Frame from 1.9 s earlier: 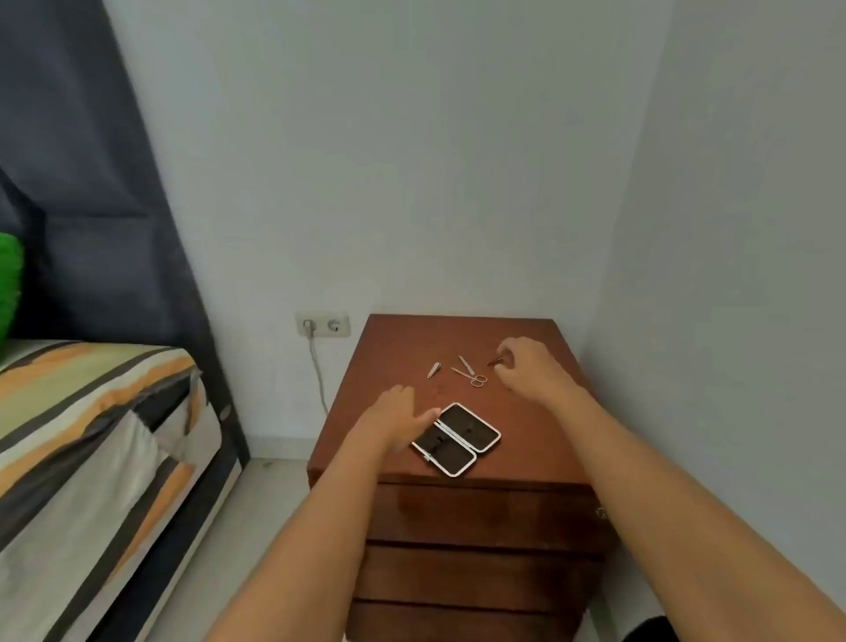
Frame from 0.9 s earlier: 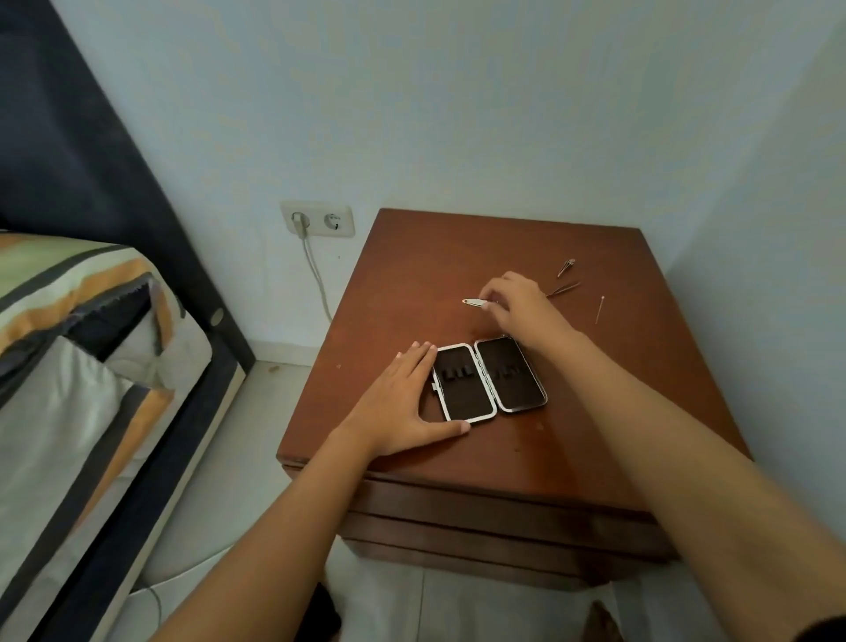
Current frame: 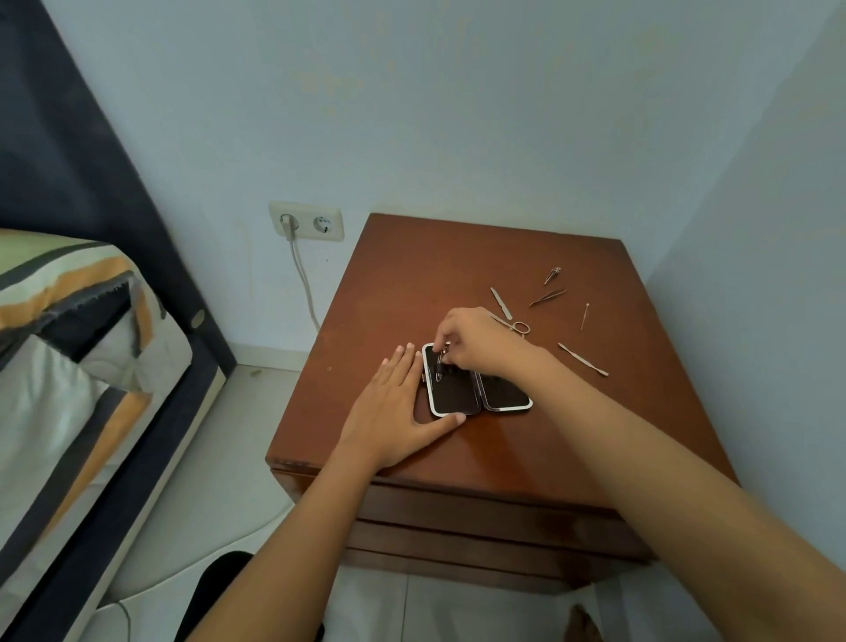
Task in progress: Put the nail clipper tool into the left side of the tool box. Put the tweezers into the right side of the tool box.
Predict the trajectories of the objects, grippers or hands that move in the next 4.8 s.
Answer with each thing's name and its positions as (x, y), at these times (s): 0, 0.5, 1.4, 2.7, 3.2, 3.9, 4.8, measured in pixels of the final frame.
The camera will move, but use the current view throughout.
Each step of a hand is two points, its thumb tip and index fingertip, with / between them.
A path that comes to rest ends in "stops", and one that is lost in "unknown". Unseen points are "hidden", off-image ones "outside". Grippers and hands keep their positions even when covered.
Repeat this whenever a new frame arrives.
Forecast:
checkered manicure case: (476, 381) (462, 377) (462, 372) (462, 375) (462, 376) (463, 374) (463, 387)
slanted nail clipper: (551, 275) (551, 275) (551, 275) (445, 355) (448, 369) stops
small scissors: (510, 324) (510, 324) (510, 324) (510, 324) (510, 324) (494, 318) (450, 401)
left hand: (462, 412)/(423, 339) (450, 410)/(413, 336) (450, 410)/(409, 337) (451, 411)/(410, 336) (451, 411)/(411, 335) (445, 409)/(415, 338) (438, 418)/(416, 357)
right hand: (444, 356)/(435, 353) (435, 366)/(423, 353) (469, 313)/(460, 308) (434, 340)/(444, 333) (441, 355)/(436, 347) (510, 321)/(511, 335) (468, 402)/(474, 416)

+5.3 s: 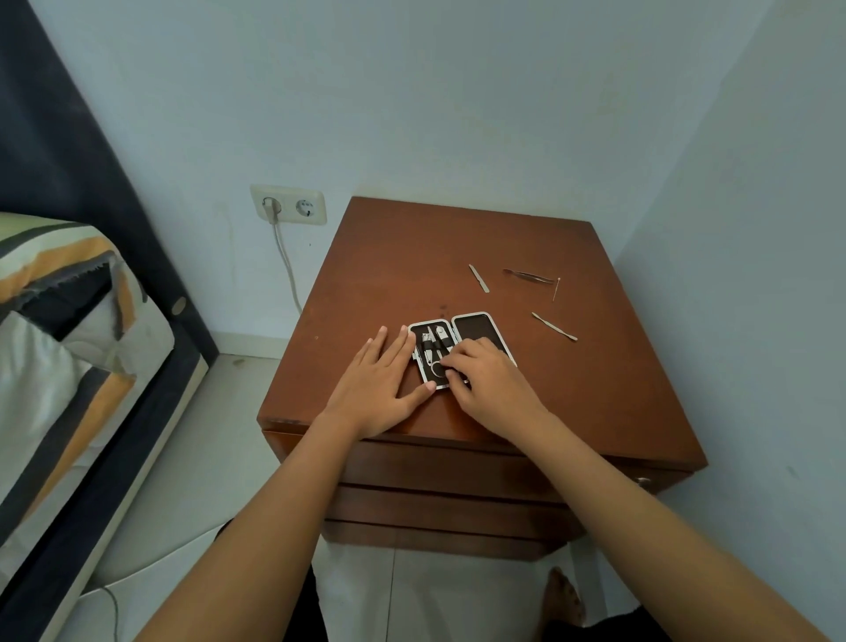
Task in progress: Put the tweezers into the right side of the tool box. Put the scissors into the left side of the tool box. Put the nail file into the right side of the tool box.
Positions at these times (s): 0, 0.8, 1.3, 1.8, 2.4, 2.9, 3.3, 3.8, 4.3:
metal tweezers: (530, 277) (513, 276) (502, 301) (476, 302) (479, 336) (482, 341) stops
flat nail file: (478, 278) (478, 278) (478, 278) (478, 278) (478, 278) (478, 278) (478, 278) (504, 304) (522, 344)
right hand: (450, 367)/(441, 362) (528, 278)/(522, 279) (490, 302)/(495, 299) (474, 302)/(474, 281) (478, 344)/(470, 322) (481, 353)/(474, 329) (489, 298)/(482, 289) (524, 328)/(508, 318) (516, 354)/(531, 352)

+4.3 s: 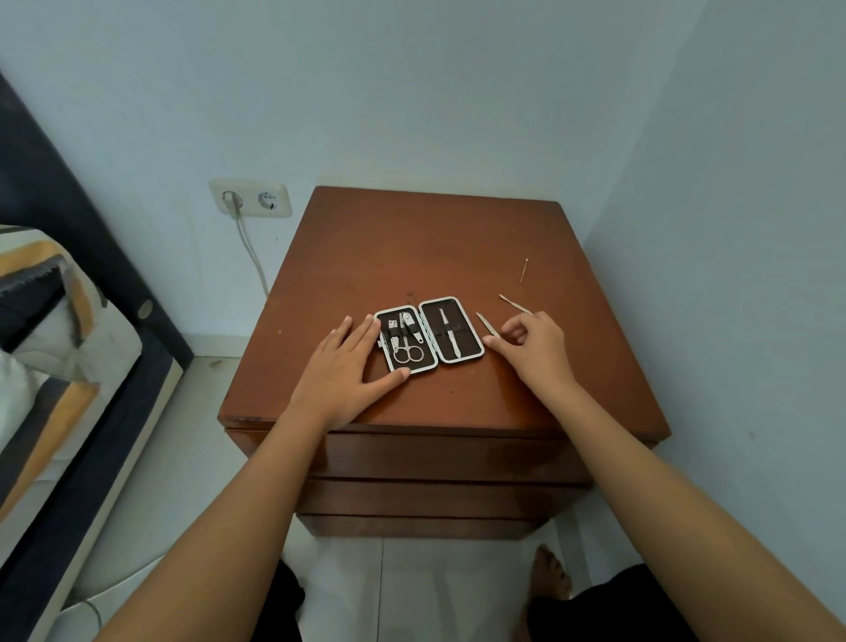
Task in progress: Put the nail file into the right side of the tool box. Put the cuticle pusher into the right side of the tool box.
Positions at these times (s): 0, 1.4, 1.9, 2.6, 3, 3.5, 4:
flat nail file: (489, 327) (441, 343) (440, 339) (437, 331) stops
metal cuticle pusher: (517, 304) (517, 304) (517, 304) (518, 305) (521, 307) (471, 346) (470, 345)
right hand: (484, 338)/(499, 335) (444, 352)/(437, 332) (445, 362)/(442, 336) (534, 314)/(537, 310) (532, 312)/(535, 325) (486, 351)/(479, 353) (479, 345)/(472, 351)

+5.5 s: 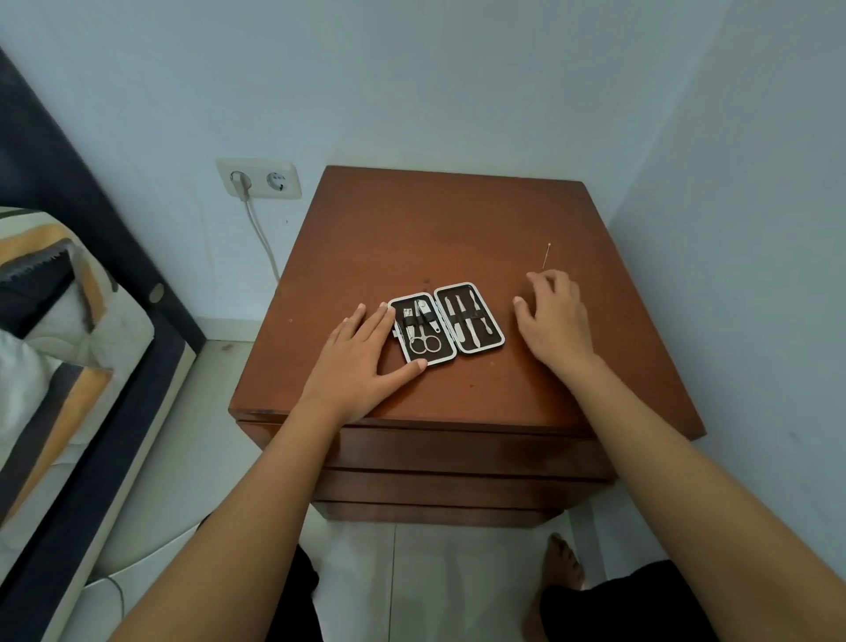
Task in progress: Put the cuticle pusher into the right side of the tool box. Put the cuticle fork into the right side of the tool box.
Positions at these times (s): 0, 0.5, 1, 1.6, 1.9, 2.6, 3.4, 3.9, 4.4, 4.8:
checkered manicure case: (447, 324) (448, 324) (448, 327) (448, 325) (446, 325) (445, 325) (446, 326) (446, 325) (478, 323) (476, 334)
thin metal pick: (546, 254) (547, 269) (545, 340) (521, 337) (497, 331) (480, 329) (479, 327) (477, 321) hidden hidden
left hand: (422, 362)/(393, 303) (424, 363)/(394, 302) (424, 366)/(393, 305) (424, 364)/(393, 303) (423, 364)/(392, 304) (422, 361)/(392, 302) (423, 362)/(394, 305) (426, 359)/(391, 300) (452, 365)/(436, 327) (455, 350)/(435, 326)
right hand: (520, 295)/(533, 274) (524, 302)/(540, 276) (551, 359)/(556, 344) (538, 338)/(539, 347) (510, 332)/(508, 340) (493, 330)/(486, 337) (487, 355)/(487, 331) (501, 330)/(499, 325) (525, 286)/(517, 287) (503, 342)/(497, 335)

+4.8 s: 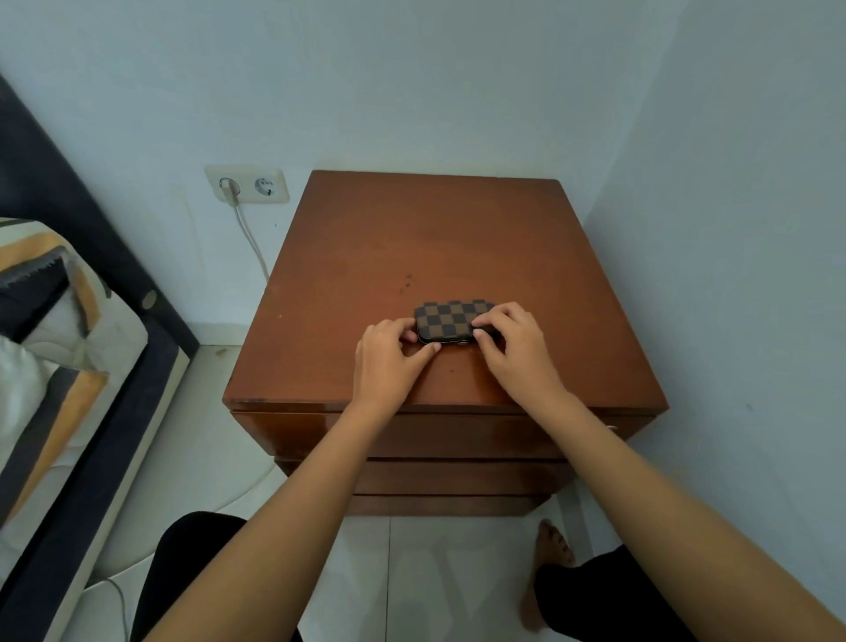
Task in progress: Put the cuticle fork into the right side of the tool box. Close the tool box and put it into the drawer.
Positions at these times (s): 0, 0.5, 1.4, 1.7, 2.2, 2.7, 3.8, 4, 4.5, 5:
checkered manicure case: (455, 322) (453, 322) (459, 325) (459, 325) (459, 325) (459, 325) (434, 497) (435, 498) (460, 630) (460, 630)
wooden top drawer: (438, 437) (438, 437) (436, 441) (442, 504) (451, 574) (446, 576) (446, 576) (446, 576) (446, 576) (448, 551)
left hand: (436, 338)/(416, 317) (436, 334)/(416, 320) (223, 413)/(246, 414) (208, 488)/(210, 468) (179, 574)/(173, 543) (385, 371)/(365, 331) (397, 360)/(378, 321) (396, 360)/(377, 322) (404, 502)/(403, 467) (403, 556)/(411, 526)
right hand: (479, 329)/(474, 323) (474, 327)/(474, 331) (656, 424)/(657, 414) (691, 501)/(691, 486) (744, 586)/(737, 564) (481, 367)/(477, 335) (424, 523)/(417, 456) (430, 518)/(425, 459) (456, 554)/(454, 520) (475, 558)/(461, 537)

